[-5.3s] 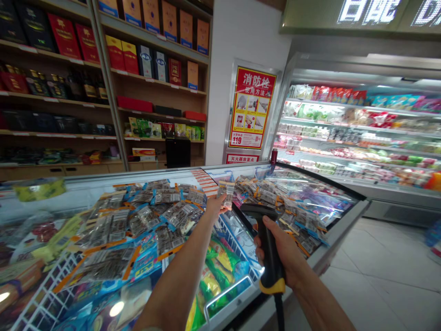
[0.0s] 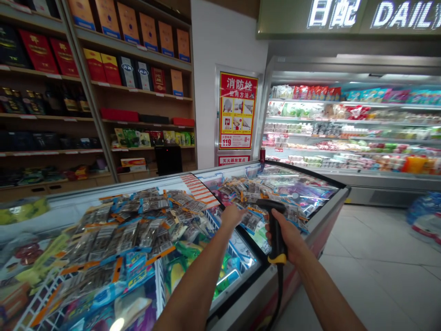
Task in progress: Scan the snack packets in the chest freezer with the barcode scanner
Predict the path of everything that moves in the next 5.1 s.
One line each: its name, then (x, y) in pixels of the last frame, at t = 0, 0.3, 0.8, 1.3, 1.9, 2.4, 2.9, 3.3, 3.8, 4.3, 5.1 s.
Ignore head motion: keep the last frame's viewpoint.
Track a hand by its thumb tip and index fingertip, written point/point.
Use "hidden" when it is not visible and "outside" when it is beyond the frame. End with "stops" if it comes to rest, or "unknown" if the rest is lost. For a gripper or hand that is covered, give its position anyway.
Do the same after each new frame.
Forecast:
black and yellow barcode scanner: (276, 230) (286, 232) (259, 244) (257, 245) (258, 244) (280, 228) (287, 231) (290, 229) (301, 231) (290, 235) (267, 247)
blue-edged snack packet: (251, 219) (240, 205) (219, 198) (218, 196) (219, 198) (187, 197) hidden hidden hidden hidden hidden
blue-edged snack packet: hidden hidden hidden hidden hidden hidden hidden hidden (254, 199) (243, 198) (224, 196)
left hand: (246, 212)/(239, 212) (244, 208)/(242, 206) (219, 194)/(216, 195) (218, 195)/(215, 194) (217, 196)/(215, 195) (188, 197)/(184, 191) (208, 205)/(204, 201) (188, 206)/(187, 203) (255, 199)/(252, 200) unknown
right hand: (271, 211)/(268, 219) (281, 212)/(277, 220) (253, 219)/(249, 227) (250, 220)/(247, 230) (251, 219)/(248, 229) (273, 209)/(272, 217) (281, 211)/(279, 219) (286, 210)/(283, 217) (296, 212)/(290, 218) (284, 216)/(281, 223) (260, 221)/(255, 230)

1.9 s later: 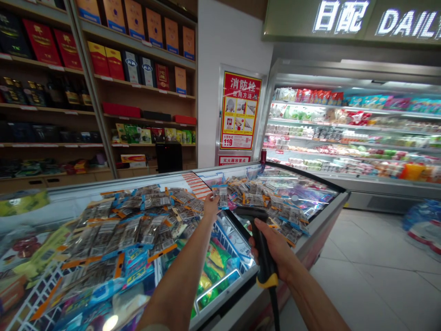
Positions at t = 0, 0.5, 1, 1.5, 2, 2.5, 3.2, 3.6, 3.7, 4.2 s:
black and yellow barcode scanner: (262, 245) (283, 230) (290, 232) (292, 230) (303, 233) (292, 236) (270, 248) (289, 235) (292, 234) (305, 235)
blue-edged snack packet: (220, 197) (189, 195) hidden hidden hidden hidden hidden hidden hidden hidden
blue-edged snack packet: hidden hidden hidden hidden (255, 199) (244, 198) (226, 195) (177, 192) (172, 194) hidden
left hand: (219, 195)/(216, 194) (190, 195)/(186, 189) (210, 203)/(205, 200) (190, 204)/(189, 201) (256, 199)/(253, 200) unknown
right hand: (255, 219)/(252, 229) (277, 210)/(274, 218) (285, 213)/(282, 220) (289, 212)/(285, 218) (299, 214)/(293, 220) (287, 217)/(283, 224) (264, 222)/(259, 230) (283, 216)/(280, 222) (286, 215)/(284, 222) (299, 217)/(294, 223)

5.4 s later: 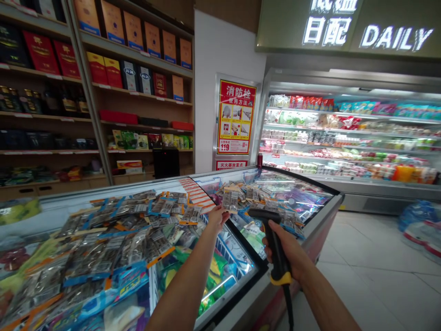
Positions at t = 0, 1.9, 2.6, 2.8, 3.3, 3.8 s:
black and yellow barcode scanner: (274, 245) (319, 243) (328, 249) (316, 249) (278, 254) (267, 241)
orange-edged snack packet: (230, 200) (179, 199) hidden hidden hidden hidden
orange-edged snack packet: hidden hidden (276, 232) (256, 217) (228, 201) (204, 198)
left hand: (226, 208)/(224, 206) (185, 200)/(172, 193) (274, 234)/(271, 230) (252, 218)/(250, 216) (225, 206)/(223, 203) (201, 202)/(202, 201)
right hand: (268, 221)/(262, 228) (314, 222)/(308, 229) (320, 227)/(315, 233) (310, 227)/(304, 233) (270, 227)/(263, 234) (261, 220)/(256, 226)

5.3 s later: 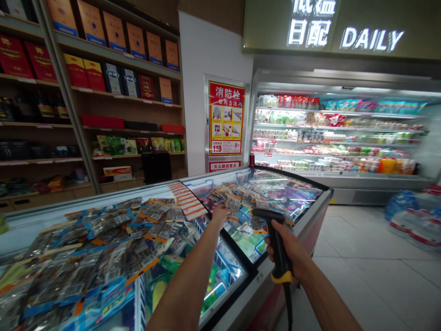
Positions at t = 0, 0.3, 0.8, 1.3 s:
black and yellow barcode scanner: (277, 244) (260, 249) (262, 246) (276, 238)
orange-edged snack packet: (231, 206) (214, 204) (186, 206) (154, 208)
left hand: (231, 211)/(230, 208) (213, 209)/(211, 207) unknown
right hand: (270, 221)/(265, 229) (253, 223)/(247, 230) (254, 221)/(251, 230) (270, 217)/(267, 224)

